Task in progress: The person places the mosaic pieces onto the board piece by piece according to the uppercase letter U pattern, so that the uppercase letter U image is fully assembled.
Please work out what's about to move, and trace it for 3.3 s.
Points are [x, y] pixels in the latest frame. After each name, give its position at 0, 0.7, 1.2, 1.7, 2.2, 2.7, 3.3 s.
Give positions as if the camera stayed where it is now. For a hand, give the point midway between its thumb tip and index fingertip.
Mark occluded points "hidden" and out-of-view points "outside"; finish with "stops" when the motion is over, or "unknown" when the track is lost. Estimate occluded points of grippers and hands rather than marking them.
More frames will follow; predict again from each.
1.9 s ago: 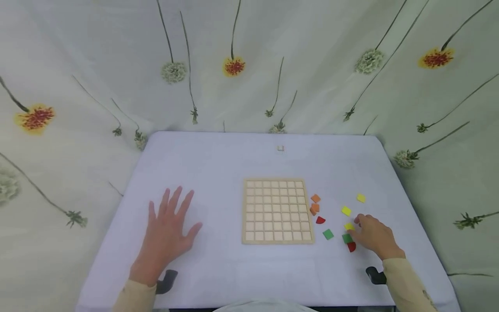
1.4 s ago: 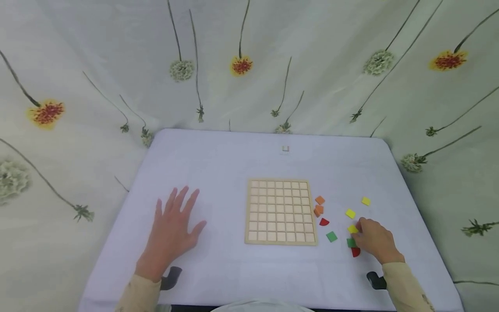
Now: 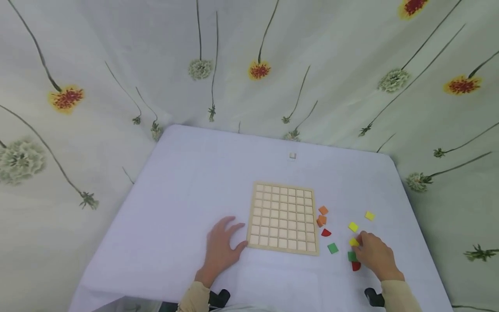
yellow square tile: [353, 243] [353, 242] [351, 242] [320, 217] [279, 199] [265, 196] [262, 197]
right hand: [345, 247] [345, 247] [344, 246] [314, 223] [273, 203] [261, 200] [257, 201]

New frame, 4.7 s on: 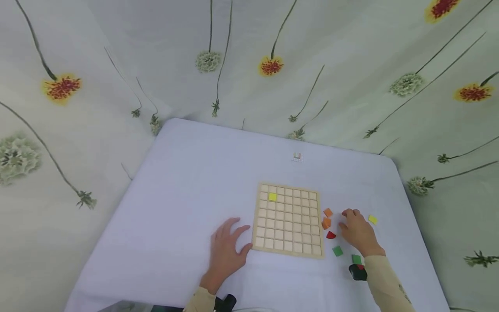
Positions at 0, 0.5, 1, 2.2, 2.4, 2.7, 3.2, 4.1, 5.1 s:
yellow square tile: [358, 231] [358, 231] [357, 228] [335, 214] [324, 211] [307, 208] [286, 207] [273, 205] [274, 206]
right hand: [330, 220] [355, 228] [346, 230] [326, 217] [314, 213] [298, 209] [277, 207] [265, 204] [274, 205]

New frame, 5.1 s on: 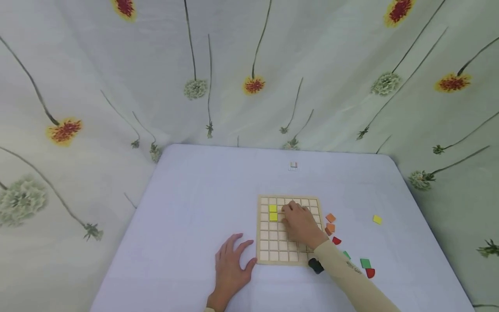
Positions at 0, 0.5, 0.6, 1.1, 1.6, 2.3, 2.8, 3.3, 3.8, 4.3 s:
yellow square tile: [377, 219] [377, 219] [377, 219] [376, 218] [377, 219] [373, 218] [356, 216] [307, 214] [278, 225] [273, 225]
right hand: [273, 216] [327, 217] [337, 218] [364, 221] [367, 223] [365, 221] [348, 219] [298, 216] [269, 224] [264, 225]

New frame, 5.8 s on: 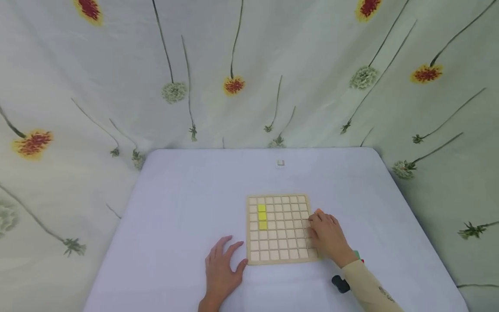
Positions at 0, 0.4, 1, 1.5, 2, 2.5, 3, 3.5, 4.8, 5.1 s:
red quarter-circle tile: [325, 236] [325, 236] [325, 236] [322, 236] [321, 235] [321, 233] [299, 226] [269, 233] [262, 233] [263, 234]
right hand: [299, 224] [331, 232] [316, 236] [317, 240] [312, 236] [312, 236] [290, 228] [261, 235] [256, 235] [282, 235]

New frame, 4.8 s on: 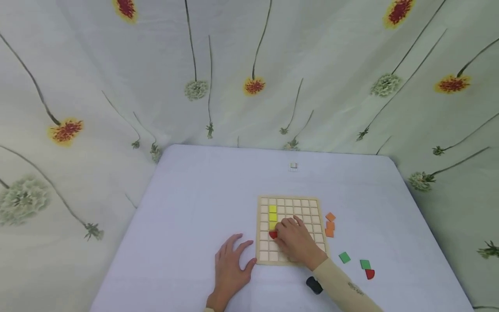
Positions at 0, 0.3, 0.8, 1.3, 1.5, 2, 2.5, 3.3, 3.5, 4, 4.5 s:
green square tile: [345, 257] [345, 257] [346, 256] [345, 258] [345, 258] [338, 252] [298, 238] [281, 235] stops
right hand: [267, 235] [294, 237] [334, 258] [336, 259] [335, 259] [327, 253] [288, 238] [271, 235] [270, 235] [272, 236] [286, 238]

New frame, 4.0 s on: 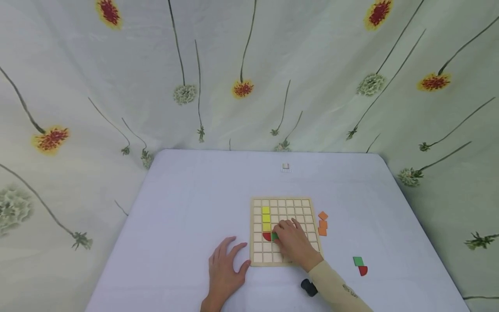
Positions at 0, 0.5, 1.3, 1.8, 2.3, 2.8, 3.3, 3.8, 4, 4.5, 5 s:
green square tile: [358, 261] [358, 261] [360, 259] [359, 260] [357, 258] [339, 248] [295, 235] [281, 234] [283, 232] [284, 230] [284, 228]
right hand: [265, 237] [279, 239] [344, 259] [346, 262] [345, 260] [327, 250] [284, 236] [270, 234] [272, 233] [272, 231] [273, 228]

